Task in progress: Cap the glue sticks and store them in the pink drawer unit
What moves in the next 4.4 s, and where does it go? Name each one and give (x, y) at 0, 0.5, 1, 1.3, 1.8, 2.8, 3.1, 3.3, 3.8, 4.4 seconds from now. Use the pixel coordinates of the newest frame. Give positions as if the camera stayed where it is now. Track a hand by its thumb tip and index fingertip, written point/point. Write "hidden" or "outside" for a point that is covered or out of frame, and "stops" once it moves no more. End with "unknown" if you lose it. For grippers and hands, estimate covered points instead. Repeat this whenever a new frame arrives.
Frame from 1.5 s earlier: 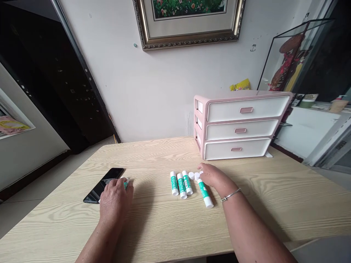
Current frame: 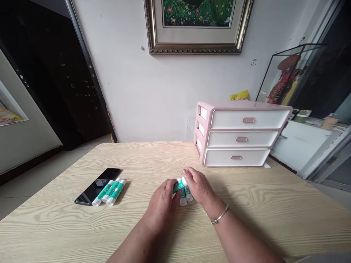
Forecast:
green and white glue stick: (178, 186) (180, 191) (166, 187) (144, 185) (130, 187) (122, 193) stops
green and white glue stick: (183, 197) (183, 197) (183, 197) (183, 197) (183, 197) (183, 197) (182, 190) (182, 190) (172, 180) (182, 187)
white glue stick cap: (184, 181) (195, 174) (204, 168) (200, 168) (197, 170) hidden hidden hidden hidden hidden
white glue stick cap: (179, 181) (179, 181) (179, 181) (179, 181) (179, 181) (179, 181) (180, 180) (180, 180) (178, 174) hidden
left hand: (178, 191)/(179, 184) (184, 195)/(183, 192) (171, 186)/(169, 196) (145, 185)/(141, 187) (133, 188)/(128, 187) (168, 190)/(165, 189) (184, 189)/(177, 186) (182, 188)/(176, 187) (173, 185)/(172, 181) (184, 191)/(184, 187)
right hand: (183, 170)/(183, 178) (184, 179)/(177, 176) (204, 162)/(200, 161) (199, 164)/(200, 162) (194, 171)/(194, 169) (192, 169)/(191, 171) (191, 169)/(190, 171) (192, 168)/(191, 170) (189, 166)/(188, 170) (185, 175)/(180, 174)

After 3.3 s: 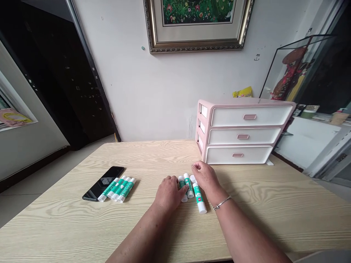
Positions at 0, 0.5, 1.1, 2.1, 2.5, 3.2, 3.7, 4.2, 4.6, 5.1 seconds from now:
green and white glue stick: (183, 187) (172, 177) (182, 183) (150, 179) (141, 182) (137, 183) (134, 192) stops
green and white glue stick: (188, 186) (188, 186) (188, 186) (188, 186) (188, 186) (188, 186) (184, 183) (173, 181) (171, 185) (177, 188)
white glue stick cap: (181, 178) (179, 171) hidden (203, 165) (204, 170) hidden hidden (201, 172) stops
white glue stick cap: (186, 175) (186, 175) (186, 175) (186, 175) (186, 175) (186, 175) (181, 173) (176, 170) (178, 177) hidden
left hand: (184, 185)/(178, 184) (174, 182)/(173, 178) (185, 188)/(185, 184) (152, 180)/(149, 180) (143, 183)/(139, 183) (142, 182)/(140, 177) (167, 186)/(169, 189) (174, 185)/(173, 181) (175, 189)/(176, 181) (184, 190)/(183, 193)
right hand: (193, 165)/(192, 168) (190, 163)/(189, 167) (186, 173)/(181, 172) (201, 167)/(200, 161) (203, 171)/(201, 166) (192, 168)/(192, 168) (181, 181)/(182, 177) (176, 175)/(175, 165) (177, 174)/(176, 173) (181, 177)/(175, 178)

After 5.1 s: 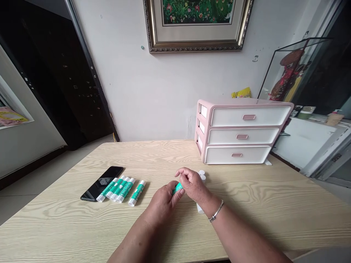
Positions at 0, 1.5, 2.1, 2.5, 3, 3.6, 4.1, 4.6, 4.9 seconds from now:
green and white glue stick: (137, 193) (137, 193) (138, 183) (135, 187) (131, 191) stops
green and white glue stick: (178, 188) (162, 187) (150, 186) (144, 184) (137, 193) stops
green and white glue stick: (200, 207) (200, 207) (200, 207) (202, 198) (191, 190) (175, 189) (181, 196) (171, 185) (169, 179)
white glue stick cap: (201, 209) (201, 209) (201, 209) (202, 208) (188, 202) hidden hidden (168, 190) (165, 188)
left hand: (184, 190)/(183, 193) (162, 190)/(159, 192) (150, 187)/(147, 186) (141, 186)/(142, 182) (170, 186)/(169, 182) (180, 193)/(179, 191) (182, 195)/(180, 204) (179, 191)/(178, 183) (177, 193)/(175, 180)
right hand: (181, 177)/(175, 178) (210, 175)/(207, 169) (204, 171)/(203, 172) (194, 188)/(196, 183) (187, 183)/(184, 174) (179, 175)/(178, 179) (181, 181)/(177, 183) (187, 173)/(183, 175) (185, 175)/(180, 176)

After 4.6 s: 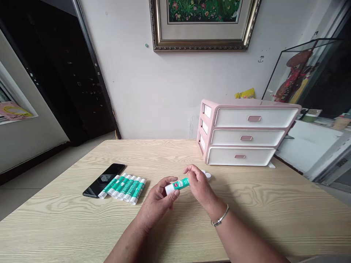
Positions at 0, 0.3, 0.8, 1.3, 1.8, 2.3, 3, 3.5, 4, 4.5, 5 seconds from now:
green and white glue stick: (179, 185) (176, 185) (174, 185) (174, 190) (176, 197) (176, 194) (174, 191) (174, 189) (165, 184) stops
white glue stick cap: (169, 189) (167, 188) (163, 182) (180, 185) (182, 187) (184, 189) (183, 184) (187, 178) (218, 162) (216, 168) (214, 175)
left hand: (181, 191)/(179, 182) (179, 192)/(177, 180) (170, 188)/(173, 178) (181, 191)/(182, 186) (184, 199)/(183, 207) (184, 198)/(184, 196) (178, 195)/(174, 190) (180, 193)/(179, 190) (168, 186)/(166, 183) (166, 188)/(164, 183) (164, 190)/(162, 183)
right hand: (189, 173)/(185, 175) (187, 174)/(182, 176) (187, 182)/(182, 179) (179, 175)/(177, 178) (182, 185)/(177, 191) (187, 178)/(182, 180) (183, 175)/(182, 180) (189, 169)/(186, 170) (214, 162)/(214, 162) (212, 181)/(210, 171) (204, 163)/(203, 163)

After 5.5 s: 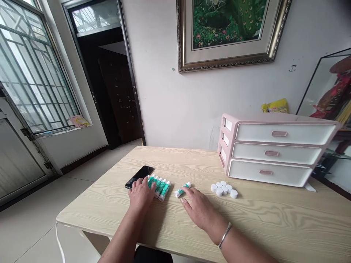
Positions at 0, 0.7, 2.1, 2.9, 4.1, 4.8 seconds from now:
green and white glue stick: (155, 183) (163, 187) (179, 197) (176, 200) stops
green and white glue stick: (157, 186) (168, 190) (177, 209) stops
green and white glue stick: (161, 188) (173, 193) (194, 209) stops
green and white glue stick: (165, 190) hidden (198, 200) (201, 203) stops
green and white glue stick: (183, 190) (182, 192) (194, 190) stops
green and white glue stick: (148, 178) (158, 179) (179, 184) (179, 185) (179, 185) hidden
green and white glue stick: (151, 181) (162, 181) (178, 191) stops
left hand: (154, 182)/(148, 178) (167, 193)/(166, 183) (181, 197)/(180, 181) (167, 182)/(169, 181) (165, 141)/(172, 166) (165, 146)/(171, 170)
right hand: (183, 198)/(181, 189) (183, 200)/(182, 189) (194, 199)/(193, 188) (203, 188)/(202, 186) (220, 141)/(214, 164) (217, 148)/(211, 171)

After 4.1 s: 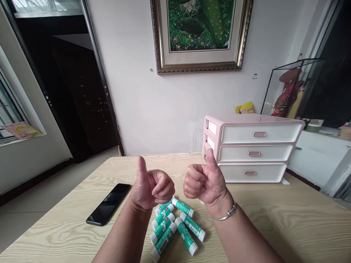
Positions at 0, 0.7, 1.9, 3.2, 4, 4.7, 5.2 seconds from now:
left hand: (141, 155)/(152, 191) (140, 161)/(151, 196) (144, 164)/(152, 200) (137, 162)/(153, 187) (144, 161)/(154, 188) (139, 161)/(152, 190) (138, 163)/(153, 192)
right hand: (209, 148)/(206, 178) (207, 156)/(203, 188) (202, 159)/(203, 191) (204, 153)/(199, 178) (203, 153)/(199, 181) (207, 152)/(201, 181) (211, 154)/(202, 184)

